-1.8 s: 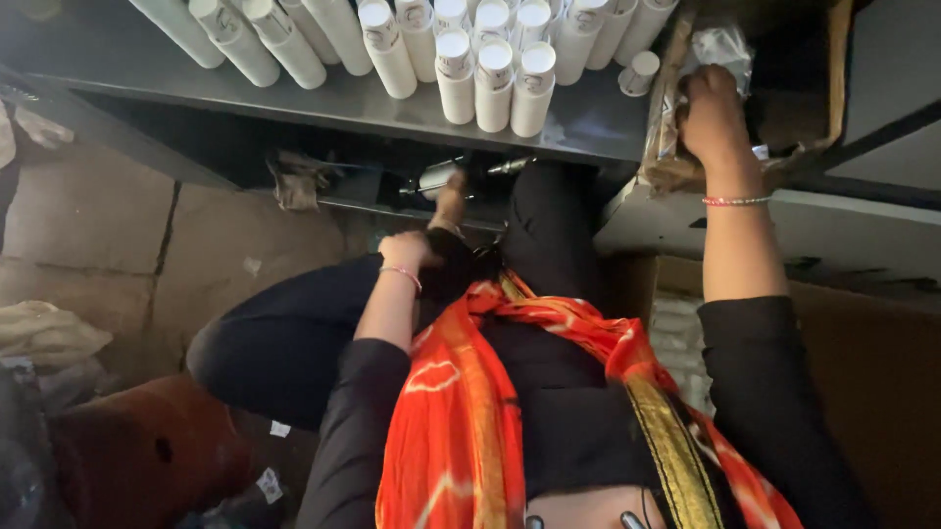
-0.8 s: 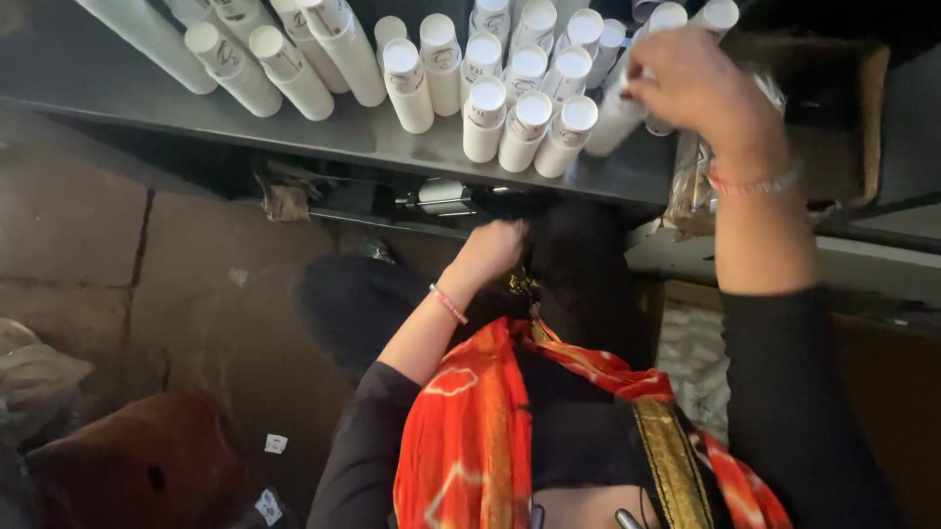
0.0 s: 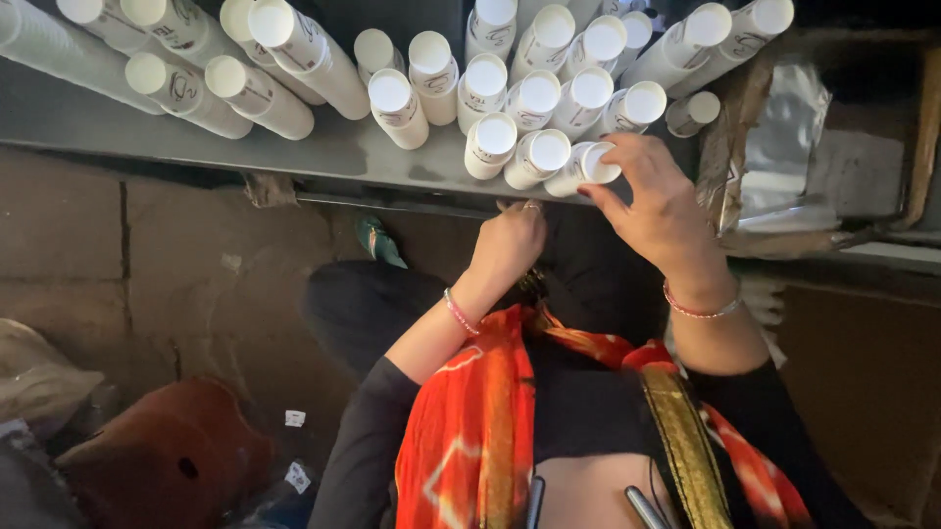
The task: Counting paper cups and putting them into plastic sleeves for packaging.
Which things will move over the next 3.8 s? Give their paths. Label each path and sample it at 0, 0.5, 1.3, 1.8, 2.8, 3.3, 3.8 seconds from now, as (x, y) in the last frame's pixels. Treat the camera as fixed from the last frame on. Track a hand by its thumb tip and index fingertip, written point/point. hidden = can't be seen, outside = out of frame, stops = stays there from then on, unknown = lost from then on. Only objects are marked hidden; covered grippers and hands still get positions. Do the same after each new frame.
stack of white paper cups: (629, 113) (629, 113) (629, 113) (623, 115) (610, 160) (610, 160) (594, 200)
clear plastic sleeve: hidden (775, 76) (627, 233) (583, 296) (592, 291) (620, 270) (592, 218)
left hand: (538, 215)/(535, 214) (534, 219)/(528, 220) (567, 188)/(577, 201) (575, 244)/(566, 247) (570, 250)/(580, 243) (593, 256)/(599, 249) (554, 197)/(555, 195)
right hand: (585, 192)/(608, 154) (764, 108)/(765, 92) (661, 235)/(664, 229) (630, 128)/(646, 116) (617, 262)/(611, 267) (617, 208)/(618, 214) (599, 174)/(600, 163)

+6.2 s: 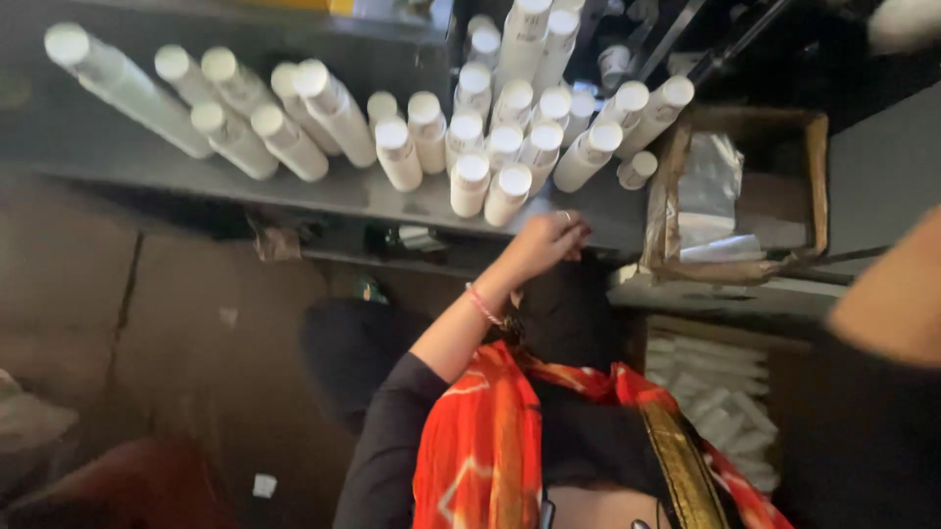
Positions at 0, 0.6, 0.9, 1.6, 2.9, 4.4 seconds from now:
stack of white paper cups: hidden (533, 229) (560, 211) (551, 202) (539, 196) (539, 196)
stack of white paper cups: hidden (649, 188) (620, 200) (616, 175) (581, 218) (578, 203)
left hand: (582, 230)/(581, 232) (507, 240)/(491, 221) (560, 236)/(540, 206) (534, 242)/(544, 215) (534, 259)/(547, 235) (554, 271)/(561, 254)

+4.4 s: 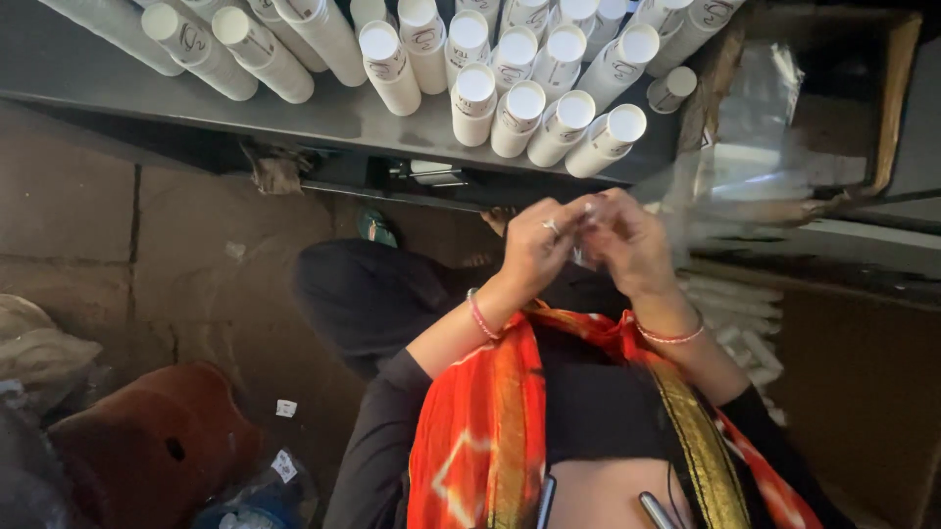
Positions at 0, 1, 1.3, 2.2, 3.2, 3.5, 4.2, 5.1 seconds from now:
stack of white paper cups: (617, 65) (617, 65) (617, 65) (617, 65) (617, 65) (625, 79) (609, 154) (606, 149)
stack of white paper cups: (606, 141) (603, 154) (586, 236) (758, 319) hidden hidden hidden hidden
clear plastic sleeve: (591, 240) (605, 151) (590, 259) (758, 319) hidden hidden hidden hidden
clear plastic sleeve: hidden hidden hidden hidden (585, 225) (596, 273) (577, 264) (587, 270)
left hand: (574, 219)/(583, 200) (564, 170)/(573, 165) (555, 197)/(559, 190) (575, 215)/(578, 215) (585, 198)/(589, 193) (587, 225)/(575, 230) (578, 241)/(586, 235) (560, 226)/(575, 204)
right hand: (609, 221)/(597, 225) (629, 129)/(633, 126) (593, 173)/(597, 165) (725, 246)/(737, 248) (626, 247)/(632, 243) (642, 93)/(663, 72) (605, 168)/(637, 132) (592, 243)/(592, 245)

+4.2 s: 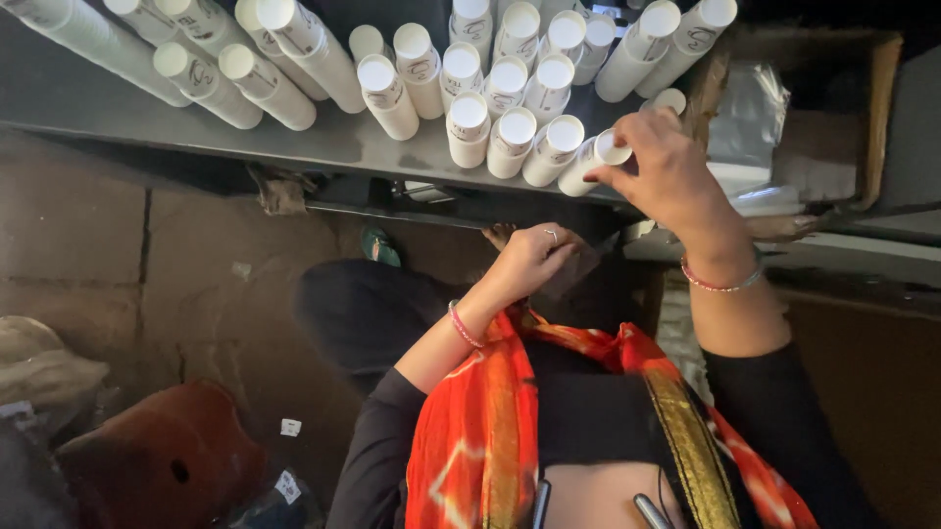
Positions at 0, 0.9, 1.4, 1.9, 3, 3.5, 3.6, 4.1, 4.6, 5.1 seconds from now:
stack of white paper cups: (594, 163) (593, 158) (593, 158) (596, 174) (574, 298) hidden hidden hidden hidden hidden
clear plastic sleeve: (570, 272) (578, 278) (585, 266) (614, 181) (574, 298) hidden hidden hidden hidden hidden
clear plastic sleeve: hidden hidden hidden hidden hidden hidden (755, 73) (683, 175) (590, 280) (582, 253)
left hand: (571, 249)/(578, 242) (550, 235)/(564, 213) (580, 259)/(571, 256) (565, 178)/(567, 177) (602, 272)/(598, 251) (578, 222)/(582, 223) (575, 219)/(579, 221) (584, 200)/(590, 191) (567, 226)/(580, 206) (574, 242)/(569, 246)
right hand: (591, 177)/(619, 141) (581, 251)/(582, 252) (580, 226)/(583, 230) (603, 141)/(600, 143) (606, 286)/(616, 262) (727, 125)/(728, 107) (720, 119)/(723, 101) (695, 189)/(699, 178) (581, 231)/(581, 220) (570, 213)/(575, 212)

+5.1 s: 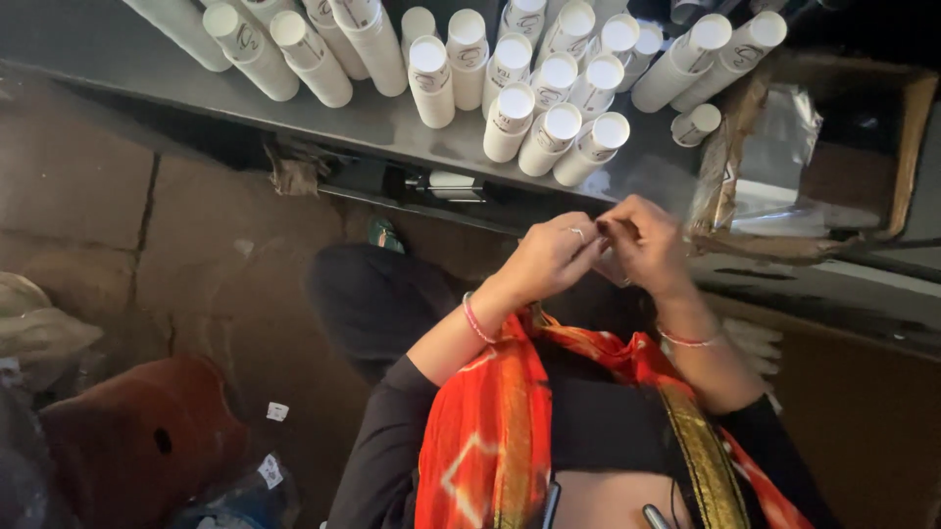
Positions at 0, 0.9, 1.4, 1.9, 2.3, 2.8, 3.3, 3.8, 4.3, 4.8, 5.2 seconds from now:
stack of white paper cups: (591, 150) (575, 246) (588, 291) (772, 331) hidden hidden hidden hidden hidden hidden hidden
stack of white paper cups: (681, 63) (681, 63) (681, 63) (681, 63) (681, 63) (681, 63) (677, 80) (594, 165) (590, 154) (590, 154) (599, 147)
clear plastic sleeve: (609, 262) (570, 271) (586, 291) (769, 332) hidden hidden hidden hidden hidden hidden hidden
clear plastic sleeve: hidden hidden hidden hidden (790, 116) (693, 241) (583, 289) (598, 301) (607, 279) (607, 260) (616, 168)
left hand: (603, 249)/(596, 253) (551, 202)/(554, 196) (606, 279)/(608, 236) (568, 211)/(575, 209) (569, 210)/(571, 212) (610, 214)/(616, 201) (586, 239)/(579, 248) (594, 269)/(603, 263) (576, 241)/(592, 225) (611, 274)/(604, 269) (554, 173)/(560, 166)
right hand: (602, 221)/(606, 221) (589, 179)/(590, 175) (634, 204)/(646, 200) (734, 261)/(738, 259) (749, 164)/(746, 145) (694, 226)/(701, 220) (690, 94)/(708, 91) (613, 180)/(631, 154) (627, 255)/(623, 259) (594, 211)/(598, 214) (617, 131)/(624, 125)

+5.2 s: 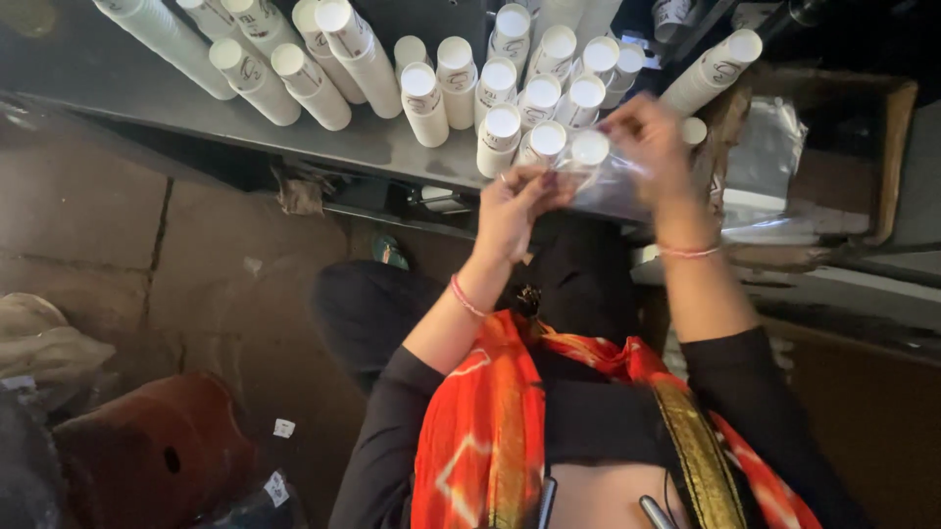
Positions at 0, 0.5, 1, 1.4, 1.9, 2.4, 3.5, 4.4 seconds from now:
stack of white paper cups: (585, 156) (565, 287) (561, 316) (762, 331) hidden hidden hidden hidden
stack of white paper cups: (498, 140) (498, 140) (498, 140) (505, 133) (509, 145) (502, 150) (515, 165) (515, 165)
stack of white paper cups: (540, 148) (540, 148) (540, 148) (540, 148) (546, 160) (549, 167) stops
stack of white paper cups: (579, 103) (579, 103) (579, 103) (579, 103) (579, 103) (585, 107) (591, 186) (591, 186)
clear plastic sleeve: (603, 176) (564, 292) (561, 316) (761, 331) hidden hidden hidden hidden
left hand: (543, 182)/(548, 176) (556, 200)/(558, 190) (603, 294)/(597, 271) (495, 163)/(490, 150) (511, 176)/(492, 142) (501, 186)/(482, 150) (570, 367)/(569, 354) (520, 375)/(518, 375)
right hand: (602, 140)/(609, 135) (578, 219)/(581, 215) (597, 315)/(606, 297) (708, 245)/(720, 232) (547, 172)/(558, 147) (599, 127)/(617, 110) (596, 319)/(601, 306) (556, 377)/(539, 362)

